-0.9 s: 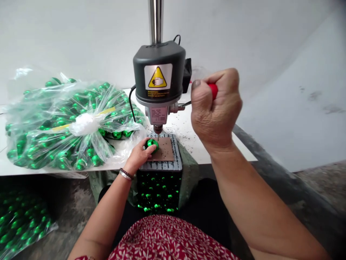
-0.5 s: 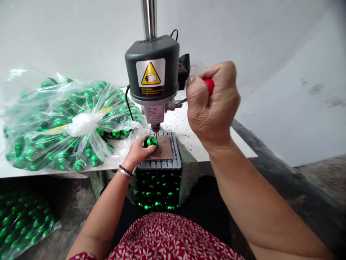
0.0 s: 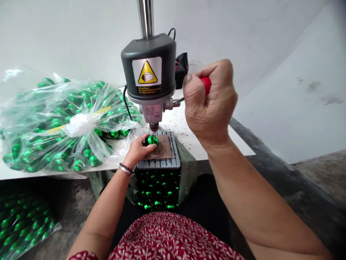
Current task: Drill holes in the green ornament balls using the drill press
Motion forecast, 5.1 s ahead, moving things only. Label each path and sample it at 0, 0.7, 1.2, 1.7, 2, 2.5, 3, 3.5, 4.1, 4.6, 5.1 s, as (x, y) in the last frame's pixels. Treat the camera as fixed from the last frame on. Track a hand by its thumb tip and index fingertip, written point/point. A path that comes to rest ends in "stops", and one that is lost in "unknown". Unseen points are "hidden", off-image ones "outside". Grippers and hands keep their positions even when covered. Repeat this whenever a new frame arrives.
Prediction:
shiny green ornament ball: hidden hidden hidden hidden hidden hidden hidden hidden (123, 134) (123, 133) (128, 142)
drill press lever with red knob: (205, 85) (203, 72) (198, 49) (197, 51) (205, 68) (204, 108) (199, 126) (204, 84) (205, 66) stops
left hand: (155, 146)/(152, 135) (155, 144)/(151, 135) (156, 147)/(152, 135) (159, 150)/(156, 137) (160, 151)/(156, 136) (160, 151)/(156, 137) (160, 151)/(157, 139) (160, 152)/(157, 140) (122, 138)/(125, 133) (122, 138)/(123, 130) (130, 145)/(128, 133)
right hand: (189, 76)/(196, 85) (189, 63)/(199, 74) (185, 47)/(197, 53) (185, 47)/(196, 56) (188, 62)/(199, 69) (189, 103)/(192, 108) (187, 119)/(188, 120) (185, 85)/(191, 90) (185, 56)/(190, 69) (187, 59)/(192, 68) (187, 59)/(194, 67)

